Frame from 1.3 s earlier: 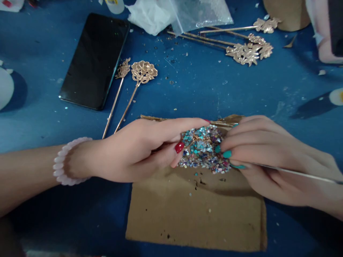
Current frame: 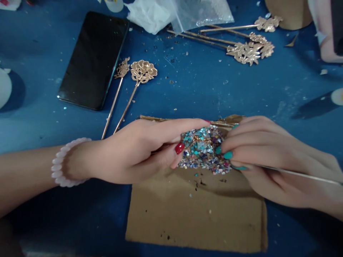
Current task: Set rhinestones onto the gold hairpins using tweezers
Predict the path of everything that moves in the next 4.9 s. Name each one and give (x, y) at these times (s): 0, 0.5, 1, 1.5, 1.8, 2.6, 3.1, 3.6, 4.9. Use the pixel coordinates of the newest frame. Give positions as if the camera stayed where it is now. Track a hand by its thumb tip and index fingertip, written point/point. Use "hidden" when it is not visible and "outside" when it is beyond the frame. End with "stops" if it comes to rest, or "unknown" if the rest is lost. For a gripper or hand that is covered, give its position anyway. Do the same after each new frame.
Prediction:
left hand: (173, 149)/(217, 123) (174, 149)/(223, 124) (172, 149)/(219, 123) (173, 149)/(222, 126) (173, 149)/(218, 125) (170, 151)/(218, 129) (171, 151)/(222, 129) (173, 151)/(223, 130) (173, 151)/(218, 124)

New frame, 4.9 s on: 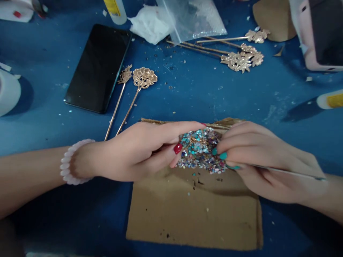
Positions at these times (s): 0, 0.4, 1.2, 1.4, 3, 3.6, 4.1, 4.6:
gold hairpin with turquoise rhinestones: (192, 141) (190, 140) (189, 130) (189, 132) (189, 130) (189, 128) (184, 113) (182, 110)
metal tweezers: (269, 168) (253, 162) (245, 176) (247, 179) hidden hidden hidden (258, 115)
brown cardboard sheet: (195, 183) (195, 183) (195, 183) (195, 183) (195, 183) (195, 183) (195, 183) (188, 162)
left hand: (173, 151)/(213, 126) (175, 145)/(207, 127) (175, 140)/(201, 115) (176, 142)/(202, 114) (181, 146)/(201, 112) (180, 145)/(201, 110) (175, 131)/(189, 94) (171, 128)/(186, 96)
right hand: (228, 158)/(224, 163) (230, 157)/(225, 163) (219, 184)/(213, 165) (217, 185)/(214, 165) unknown

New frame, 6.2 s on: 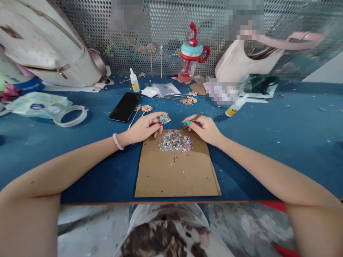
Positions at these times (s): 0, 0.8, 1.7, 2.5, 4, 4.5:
gold hairpin with turquoise rhinestones: (165, 119) (166, 120) (166, 124) stops
metal tweezers: hidden (192, 121) (192, 123) (192, 125) (185, 142) (186, 136)
left hand: (160, 126)/(166, 114) (161, 129)/(168, 117) (161, 131)/(171, 120) (161, 132)/(172, 122) stops

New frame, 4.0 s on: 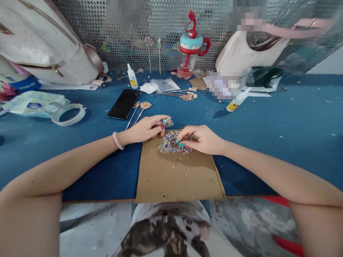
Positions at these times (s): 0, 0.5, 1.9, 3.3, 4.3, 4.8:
right hand: (181, 143)/(179, 142) (182, 136)/(181, 136) (184, 135)/(181, 135) (183, 142)/(180, 141) (184, 137)/(181, 138) (184, 138)/(182, 138)

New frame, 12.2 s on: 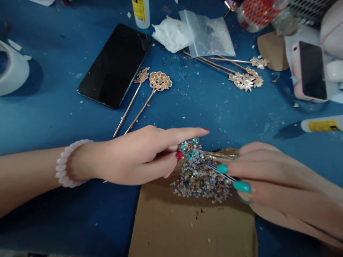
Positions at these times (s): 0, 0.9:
right hand: (253, 214)/(233, 196) (263, 212)/(227, 197)

